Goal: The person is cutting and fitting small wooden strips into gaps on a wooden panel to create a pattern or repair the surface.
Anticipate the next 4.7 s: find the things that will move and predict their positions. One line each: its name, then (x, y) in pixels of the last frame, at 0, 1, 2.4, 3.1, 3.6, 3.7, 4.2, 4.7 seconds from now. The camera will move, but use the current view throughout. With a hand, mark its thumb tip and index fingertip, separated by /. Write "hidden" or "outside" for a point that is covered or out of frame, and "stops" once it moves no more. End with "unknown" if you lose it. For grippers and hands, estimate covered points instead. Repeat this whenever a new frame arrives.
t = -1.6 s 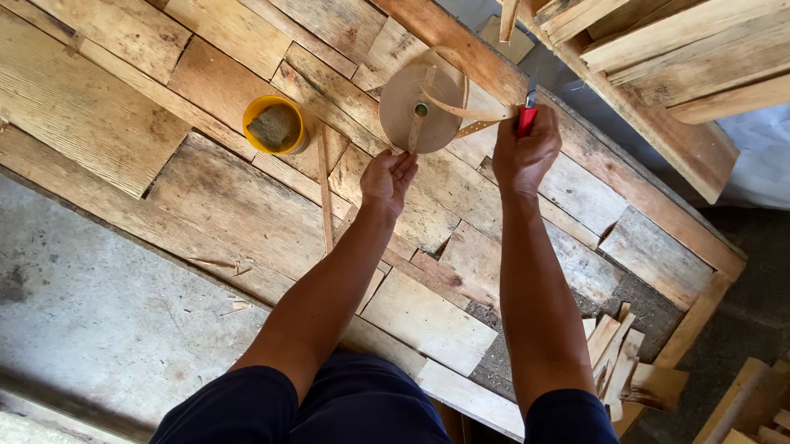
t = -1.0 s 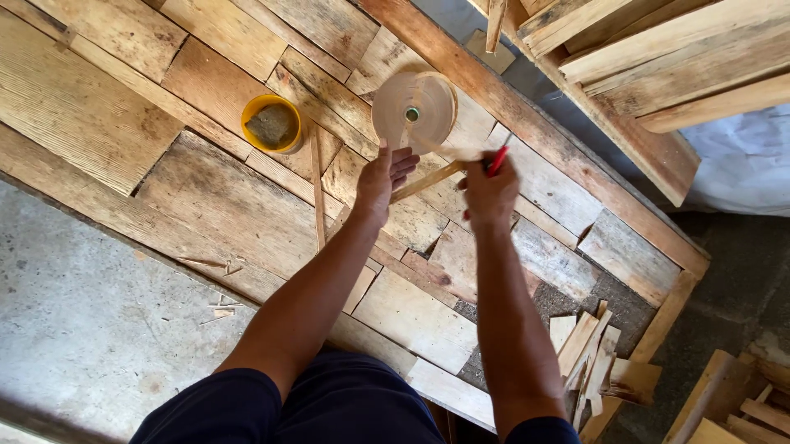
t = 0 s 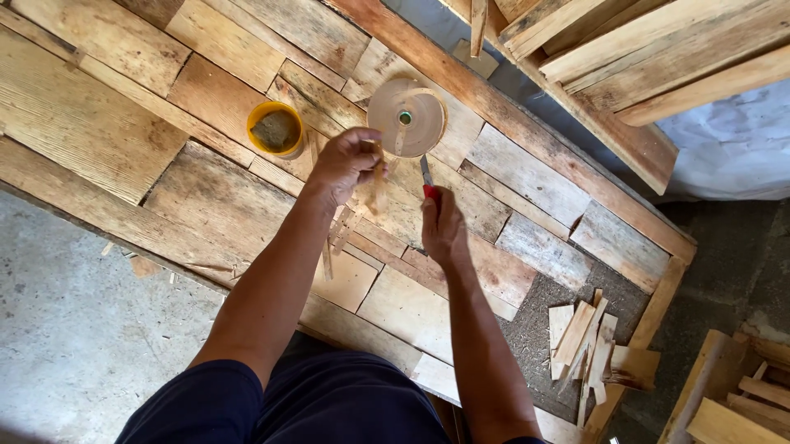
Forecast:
red utility knife: (428, 185) (421, 179) (407, 125) (403, 150) stops
strip of perforated brown tape: (377, 183) (385, 189) (350, 208) (309, 171) (278, 141) (274, 141) (274, 143) (313, 145)
left hand: (376, 153)/(376, 133) (385, 185)/(407, 157) (336, 198)/(330, 192) (258, 173)/(251, 167) (249, 145)/(219, 143) (287, 150)/(235, 151) (286, 138)/(248, 160) (293, 136)/(264, 164)
right hand: (434, 196)/(431, 189) (425, 186)/(421, 172) (391, 151)/(394, 143) (355, 175)/(353, 173) (301, 143)/(305, 141) (300, 144)/(304, 138) (294, 144)/(303, 132) (328, 141)/(328, 130)

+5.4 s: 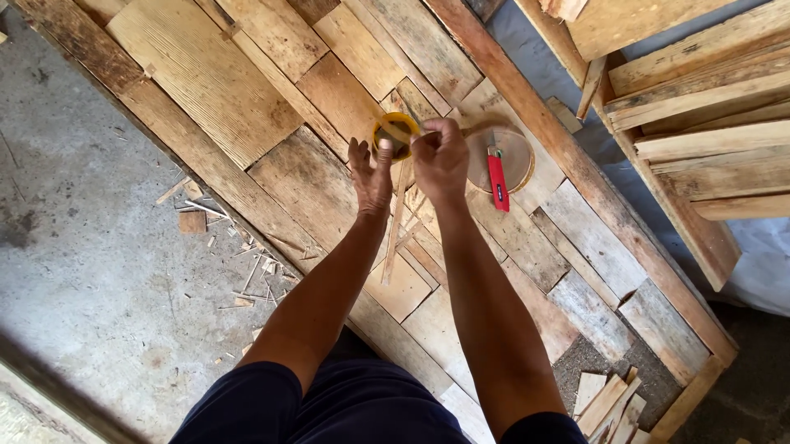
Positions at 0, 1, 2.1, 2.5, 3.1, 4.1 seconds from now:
strip of perforated brown tape: (393, 127) (450, 145) (397, 140) (423, 138) (352, 125) (252, 189)
left hand: (384, 140)/(350, 137) (394, 137)/(355, 146) (372, 137)/(367, 131) (371, 133)/(357, 128) (321, 109)/(298, 100) (256, 178)/(225, 115)
right hand: (417, 132)/(424, 124) (467, 148)/(474, 128) (439, 139)/(451, 110) (388, 173)/(390, 128) (387, 175)/(391, 131) (389, 203)/(414, 155)

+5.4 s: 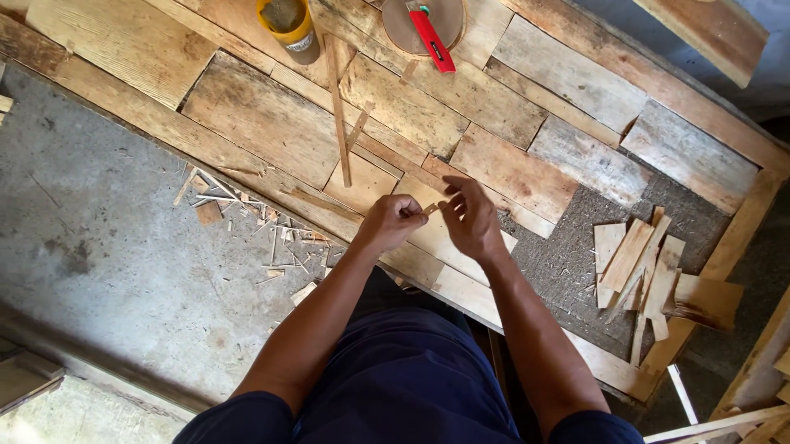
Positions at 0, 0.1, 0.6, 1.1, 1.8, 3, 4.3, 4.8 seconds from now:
strip of perforated brown tape: (428, 210) (429, 204) (428, 185) (347, 223) (348, 223) (347, 222) stops
left hand: (426, 220)/(419, 221) (426, 214)/(418, 216) (427, 194)/(426, 194) (425, 178)/(421, 186) (420, 177)/(419, 181) (418, 176)/(412, 188) (417, 175)/(395, 196) (415, 166)/(418, 177)
right hand: (445, 203)/(445, 184) (445, 194)/(446, 173) (436, 177)/(440, 153) (434, 156)/(438, 134) (434, 148)/(439, 136) (429, 146)/(439, 137) (426, 162)/(442, 130) (428, 166)/(447, 135)

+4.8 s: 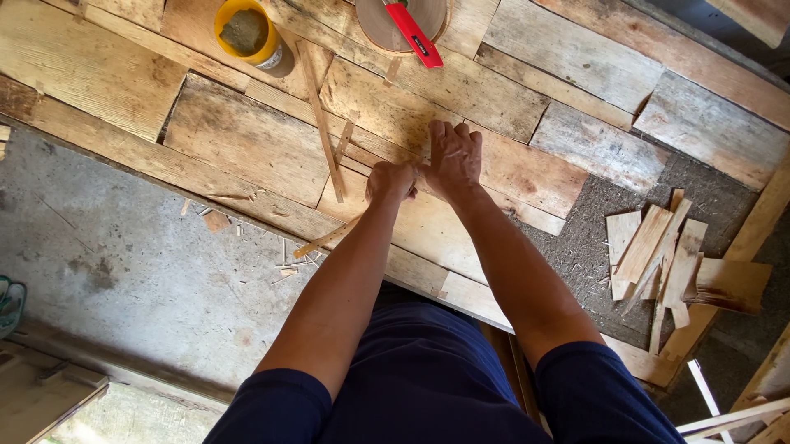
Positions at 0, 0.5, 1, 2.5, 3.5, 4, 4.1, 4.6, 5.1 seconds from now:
red utility knife: (412, 31) (412, 31) (396, 21) (453, 218) (442, 220) (442, 225) (442, 225) (442, 231) (441, 244)
strip of perforated brown tape: (337, 233) (335, 232) (338, 237) (305, 246) stops
right hand: (420, 172)/(437, 136) (420, 165)/(436, 131) (409, 65)/(421, 29) (456, 226)/(466, 206) (441, 223)/(452, 199) (440, 222)/(449, 202) stops

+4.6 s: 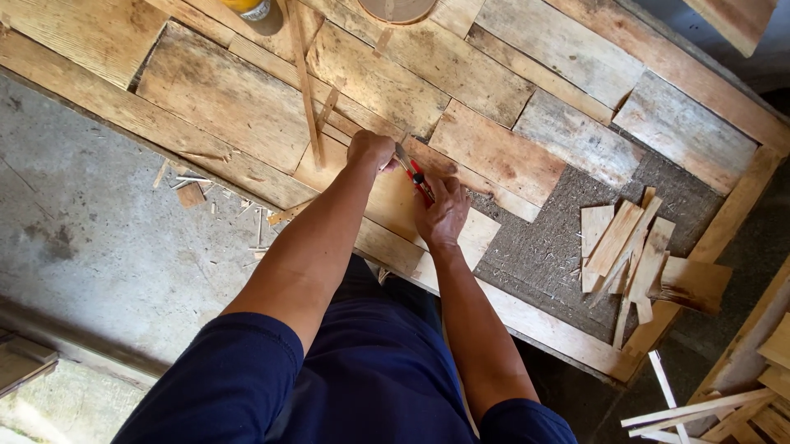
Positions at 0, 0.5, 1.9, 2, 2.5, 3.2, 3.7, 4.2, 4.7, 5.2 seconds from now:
red utility knife: (417, 175) (416, 179) (386, 193) stops
strip of perforated brown tape: (290, 213) (289, 212) (258, 233) (239, 224) (354, 213) (363, 204) (370, 166) stops
left hand: (389, 148)/(399, 153) (387, 147)/(391, 156) (261, 204)/(263, 205) (304, 211)/(307, 212) (356, 218)/(356, 215) (360, 205)/(354, 206) (367, 174)/(365, 182) (368, 171)/(365, 173) stops
right hand: (417, 194)/(426, 174) (418, 196)/(425, 175) (370, 192)/(366, 176) (358, 202)/(353, 182) (356, 218)/(359, 191) (371, 201)/(378, 179) (378, 153)/(386, 132) stops

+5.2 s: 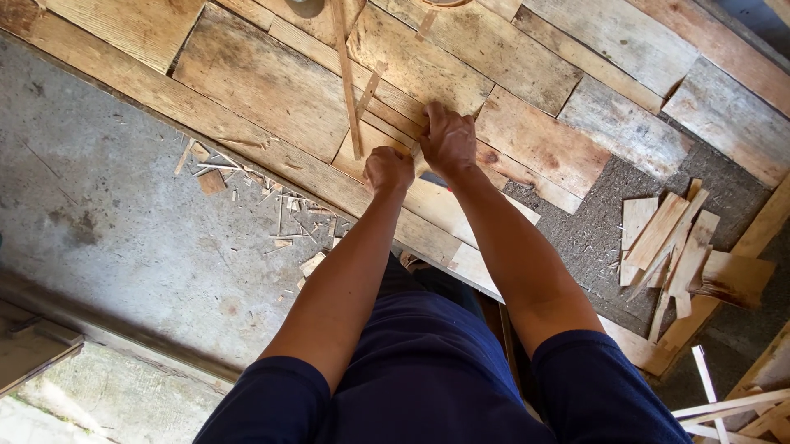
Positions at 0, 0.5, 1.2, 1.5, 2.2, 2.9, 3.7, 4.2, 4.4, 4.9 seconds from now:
red utility knife: (438, 181) (438, 181) (438, 181) (438, 181) (442, 185) (439, 168) (432, 167) stops
left hand: (411, 157)/(405, 162) (406, 157)/(403, 162) (410, 146)/(400, 160) (403, 143)/(396, 159) (393, 147)/(389, 164) (396, 152)/(398, 161) stops
right hand: (425, 135)/(429, 114) (431, 128)/(427, 118) (408, 146)/(437, 121) (402, 142)/(431, 122) (442, 198)/(453, 171) (450, 185)/(454, 168) (440, 186)/(446, 175) (437, 192)/(446, 180) (438, 188)/(444, 178) (438, 184)/(441, 175)

